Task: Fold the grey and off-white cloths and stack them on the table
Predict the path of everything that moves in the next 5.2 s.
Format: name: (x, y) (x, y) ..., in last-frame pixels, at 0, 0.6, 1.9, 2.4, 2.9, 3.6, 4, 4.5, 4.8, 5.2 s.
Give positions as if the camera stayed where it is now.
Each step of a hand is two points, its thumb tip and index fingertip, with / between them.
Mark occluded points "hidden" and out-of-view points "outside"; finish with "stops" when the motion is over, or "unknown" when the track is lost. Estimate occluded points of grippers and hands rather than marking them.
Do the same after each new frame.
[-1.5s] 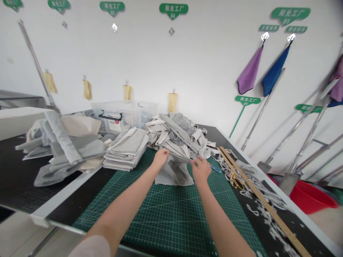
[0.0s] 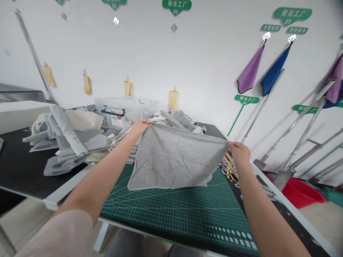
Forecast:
grey rectangular cloth: (176, 158) (182, 175) (193, 205) (190, 189) (191, 124) (173, 200) (178, 194) (177, 188) stops
left hand: (152, 124)/(152, 125) (151, 188)/(153, 190) (147, 193)/(153, 188) (141, 143)/(141, 141) (155, 100)/(155, 103) (133, 210)/(128, 216) (149, 167)/(149, 169) (158, 163)/(156, 166) (159, 164)/(156, 166) (160, 163)/(157, 162)
right hand: (226, 143)/(226, 145) (233, 179)/(231, 177) unknown

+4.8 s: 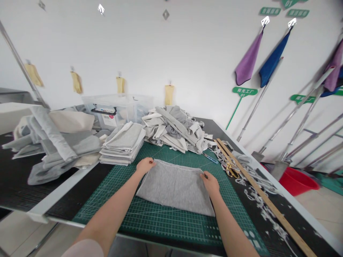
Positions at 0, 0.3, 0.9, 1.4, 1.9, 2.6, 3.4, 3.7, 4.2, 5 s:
grey rectangular cloth: (176, 187) (176, 186) (176, 183) (180, 194) (182, 197) (185, 205) (185, 191) (185, 191) (172, 187) (170, 187)
left hand: (155, 164)/(153, 165) (156, 162)/(154, 162) (144, 200)/(148, 196) (171, 227)/(170, 229) (151, 213)/(158, 211) (158, 240)/(157, 240) (166, 172)/(167, 170) (165, 185)/(168, 186) (186, 222)/(187, 200) (176, 209)/(178, 203)
right hand: (202, 174)/(201, 177) (205, 174)/(205, 171) (202, 207)/(198, 204) (169, 229)/(167, 227) (186, 227)/(182, 222) (214, 230)/(210, 225) (203, 184)/(205, 177) (202, 186)/(203, 176) (189, 198)/(191, 197) (187, 204)/(185, 207)

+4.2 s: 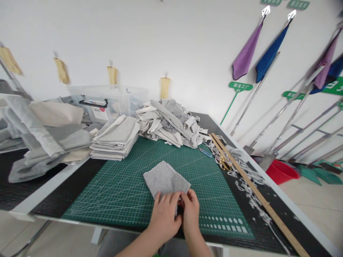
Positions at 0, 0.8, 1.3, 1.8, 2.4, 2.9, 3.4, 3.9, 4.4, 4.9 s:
grey rectangular cloth: (166, 181) (165, 181) (162, 176) (136, 155) (123, 93) (123, 126) (120, 125) stops
left hand: (180, 214)/(181, 193) (170, 202)/(172, 196) (158, 187)/(163, 187) (127, 137)/(130, 135) (109, 84)/(111, 82) (113, 132)/(116, 130) (156, 144)/(153, 150) (158, 154)/(161, 158) (157, 151)/(161, 152) (157, 153)/(159, 157)
right hand: (184, 191)/(185, 190) (181, 197)/(179, 200) (183, 196)/(183, 190) (180, 196)/(180, 190) (175, 194)/(174, 189) (172, 195)/(169, 197) (169, 196)/(166, 199) (159, 187)/(154, 190) (172, 152)/(168, 152) (178, 147)/(179, 145)

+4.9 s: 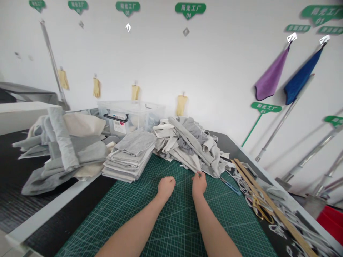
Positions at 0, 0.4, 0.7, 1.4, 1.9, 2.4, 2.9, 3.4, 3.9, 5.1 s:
off-white cloth: hidden hidden hidden (164, 152) (163, 153) (164, 165) (164, 180) (165, 178) hidden (165, 157)
left hand: (172, 181)/(175, 186) (169, 175)/(171, 177) (169, 168)/(167, 160) (169, 158)/(167, 159) (165, 160)/(167, 160) (159, 175)/(161, 177) (156, 195)/(154, 194) (165, 199)/(163, 191) unknown
right hand: (198, 175)/(198, 172) (196, 175)/(199, 167) (195, 175)/(196, 171) (195, 182)/(192, 179) (195, 181)/(193, 179) (196, 181)/(193, 180) (196, 181)/(193, 180) (196, 181)/(193, 179) (196, 180)/(193, 180) (198, 178)/(195, 177)

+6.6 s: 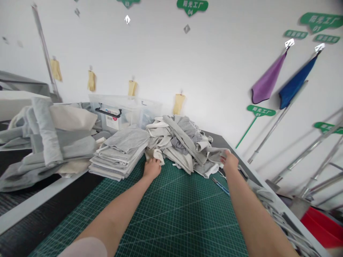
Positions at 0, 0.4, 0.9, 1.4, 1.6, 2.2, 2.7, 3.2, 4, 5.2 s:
long light grey cloth: (213, 155) (221, 145) (247, 187) outside outside (196, 225) (203, 216) (232, 247) (249, 141) (179, 246)
left hand: (160, 166)/(159, 162) (160, 166)/(159, 162) (160, 163)/(158, 163) (201, 225)/(205, 221) (213, 232)/(212, 235) (196, 195)/(191, 186) (167, 160)/(169, 156) (190, 141)/(155, 138) (166, 104)/(175, 96) (180, 187)/(181, 188)
right hand: (227, 149)/(225, 149) (245, 136)/(242, 135) (295, 163)/(276, 162) (217, 229)/(221, 242) (228, 231)/(224, 222) (227, 239)/(224, 245) (294, 228)/(280, 227) unknown

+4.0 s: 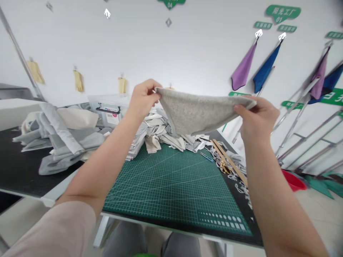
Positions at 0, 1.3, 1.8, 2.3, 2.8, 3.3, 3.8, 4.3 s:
long light grey cloth: (197, 113) (177, 187) stops
left hand: (158, 99)/(162, 95) (174, 156)/(176, 157) (169, 156)/(170, 152) unknown

